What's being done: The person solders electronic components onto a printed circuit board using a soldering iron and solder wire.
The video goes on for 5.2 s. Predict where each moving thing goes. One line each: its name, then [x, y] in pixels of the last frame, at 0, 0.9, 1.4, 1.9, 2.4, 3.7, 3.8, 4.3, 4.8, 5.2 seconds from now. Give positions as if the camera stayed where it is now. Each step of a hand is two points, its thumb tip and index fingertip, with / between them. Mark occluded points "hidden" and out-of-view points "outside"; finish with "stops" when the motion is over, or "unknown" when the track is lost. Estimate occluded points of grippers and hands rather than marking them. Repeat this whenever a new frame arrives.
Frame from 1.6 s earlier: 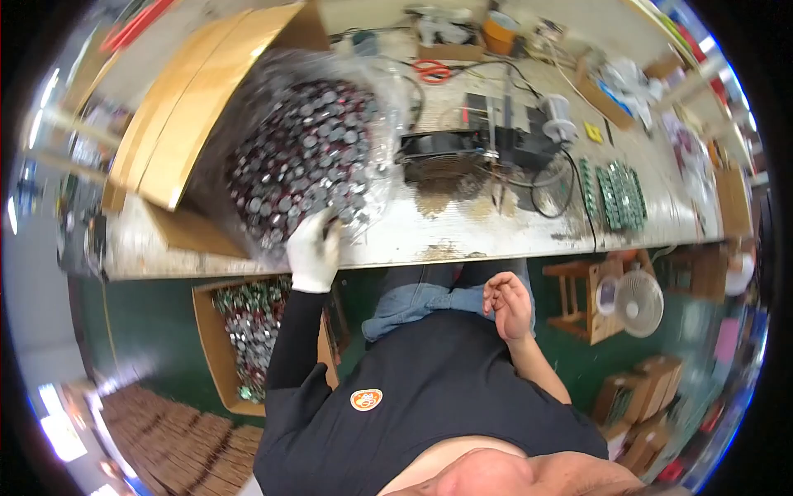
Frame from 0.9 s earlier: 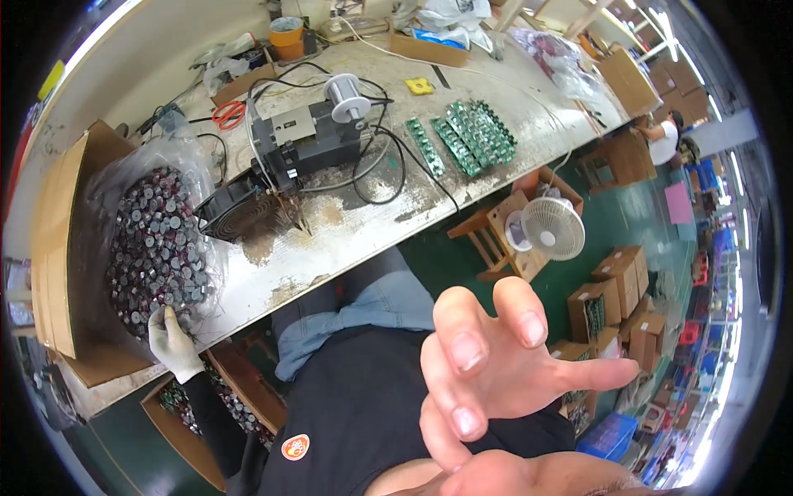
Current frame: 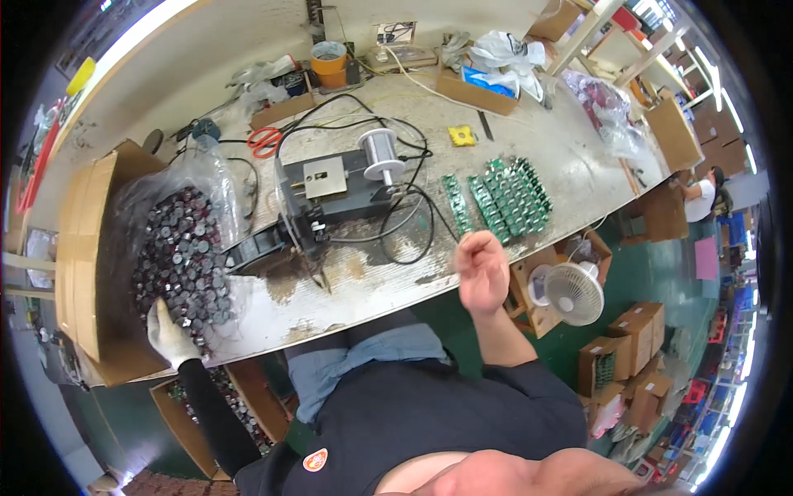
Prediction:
green circuit board strip: [457, 205] [455, 192] [423, 264] [418, 275] [369, 312] [350, 316] [350, 319] [352, 320] [351, 320] [358, 316]
left hand: [157, 301]/[161, 296] [147, 299]/[148, 290] [228, 302]/[230, 297] [292, 307]/[295, 307] [318, 310]/[321, 312] [331, 302]/[335, 306] [332, 305]/[334, 308] [330, 302]/[333, 306] [330, 301]/[334, 305] [327, 302]/[328, 297]
right hand: [499, 263]/[467, 247] [461, 203]/[468, 184] [437, 283]/[438, 263] [421, 277]/[426, 264] [371, 307]/[374, 303] [353, 315]/[355, 311] [353, 316]/[355, 312] [354, 319]/[356, 315] [354, 317]/[356, 313] [362, 311]/[363, 306]

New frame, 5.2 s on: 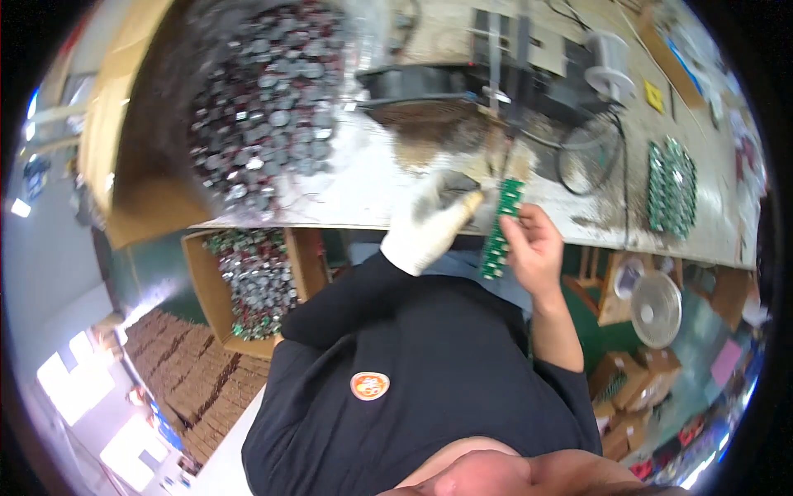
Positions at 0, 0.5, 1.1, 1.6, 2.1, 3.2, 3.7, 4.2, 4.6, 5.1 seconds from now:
green circuit board strip: [502, 228] [513, 214] [533, 181] [545, 191] [513, 209] [492, 224] stops
left hand: [477, 196]/[474, 189] [303, 158]/[287, 157] [338, 82]/[336, 72] [206, 284]/[211, 250] [370, 175]/[371, 170] [469, 209]/[471, 207] [461, 198]/[460, 198] [474, 198]/[473, 203] stops
right hand: [504, 223]/[506, 217] [506, 219]/[517, 197] [529, 181]/[531, 163] [541, 189]/[546, 175] [509, 210]/[517, 192] [493, 232]/[496, 210] [491, 227]/[496, 205] [495, 229]/[498, 207] [496, 226]/[501, 203] [493, 228]/[496, 208]

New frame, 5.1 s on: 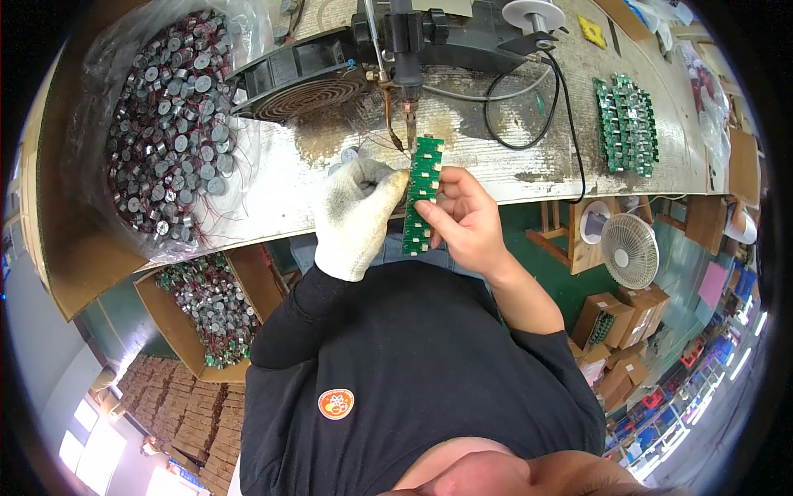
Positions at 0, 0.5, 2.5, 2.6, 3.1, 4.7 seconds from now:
green circuit board strip: [423, 196] hidden [434, 173] [434, 173] [433, 172] [423, 176]
left hand: [397, 175]/[400, 179] [396, 174]/[392, 168] [265, 185]/[246, 188] [266, 191]/[250, 198] [190, 196]/[183, 198] [398, 180]/[400, 183]

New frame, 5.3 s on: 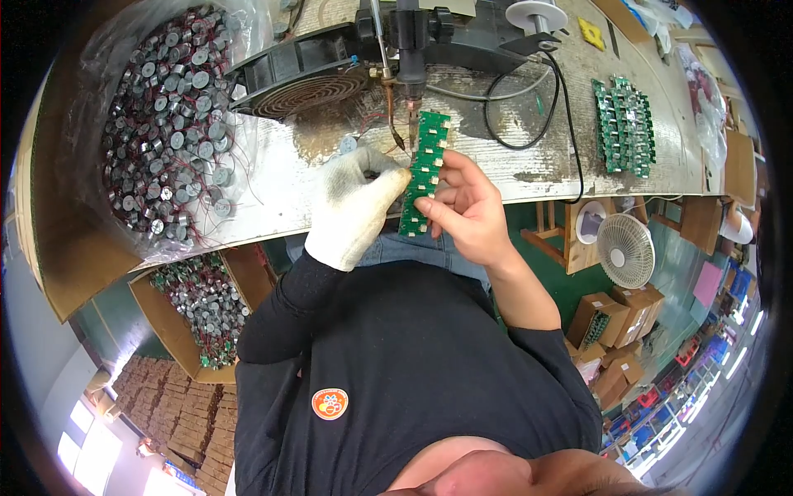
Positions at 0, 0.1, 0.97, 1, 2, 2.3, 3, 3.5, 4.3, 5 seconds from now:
green circuit board strip: [423, 174] [424, 173] [425, 172] [425, 172] [424, 179] [423, 180] [422, 177] [422, 179] [433, 161] [432, 160]
left hand: [402, 174]/[400, 180] [401, 171]/[400, 177] [402, 170]/[401, 177] [402, 170]/[401, 177] [382, 171]/[384, 170] [390, 174]/[384, 175] [392, 174]/[384, 172] [393, 175]/[387, 180] [234, 228]/[221, 228] [216, 168]/[212, 158]

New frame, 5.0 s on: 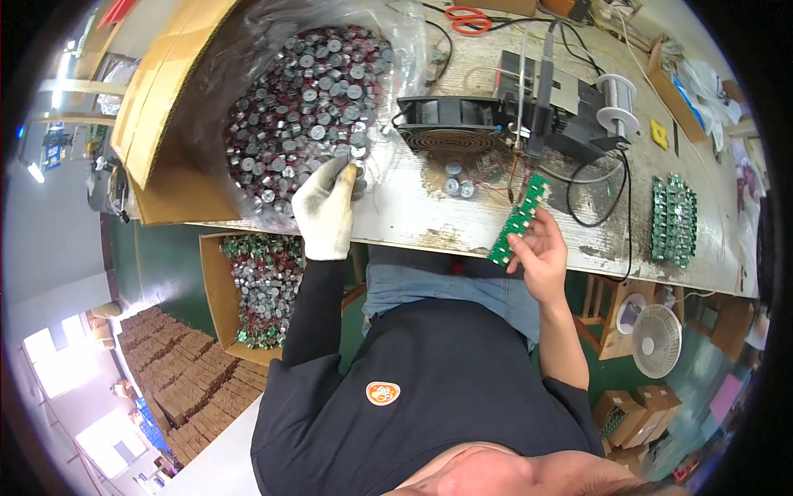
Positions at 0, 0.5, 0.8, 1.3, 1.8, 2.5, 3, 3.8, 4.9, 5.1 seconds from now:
round silver component with wires: [357, 186] hidden hidden hidden hidden hidden hidden [450, 206] [450, 206] hidden
round silver component with wires: hidden hidden hidden hidden hidden hidden hidden hidden [414, 210] [456, 232]
left hand: [351, 168]/[347, 159] [464, 219]/[468, 224] [488, 221]/[490, 224] [493, 217]/[494, 219] [495, 219]/[495, 218] [496, 219]/[495, 221] [495, 219]/[495, 221] [320, 210]/[317, 192] [411, 197]/[411, 182] [454, 217]/[453, 206]
right hand: [513, 237]/[527, 206] [503, 253]/[527, 204] stops

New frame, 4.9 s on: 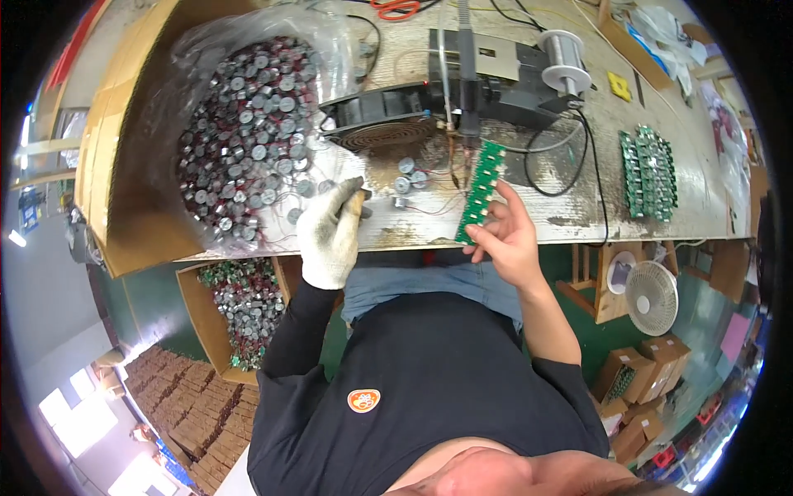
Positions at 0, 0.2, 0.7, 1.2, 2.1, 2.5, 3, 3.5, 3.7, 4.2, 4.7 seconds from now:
round silver component with wires: [364, 212] [410, 226] hidden hidden hidden hidden hidden hidden hidden hidden hidden
left hand: [358, 199]/[356, 183] [404, 212]/[404, 200] [444, 210]/[448, 214] [446, 204]/[448, 206] [447, 208]/[449, 209] [449, 204]/[451, 207] [447, 200]/[451, 203] [445, 206]/[451, 207] stops

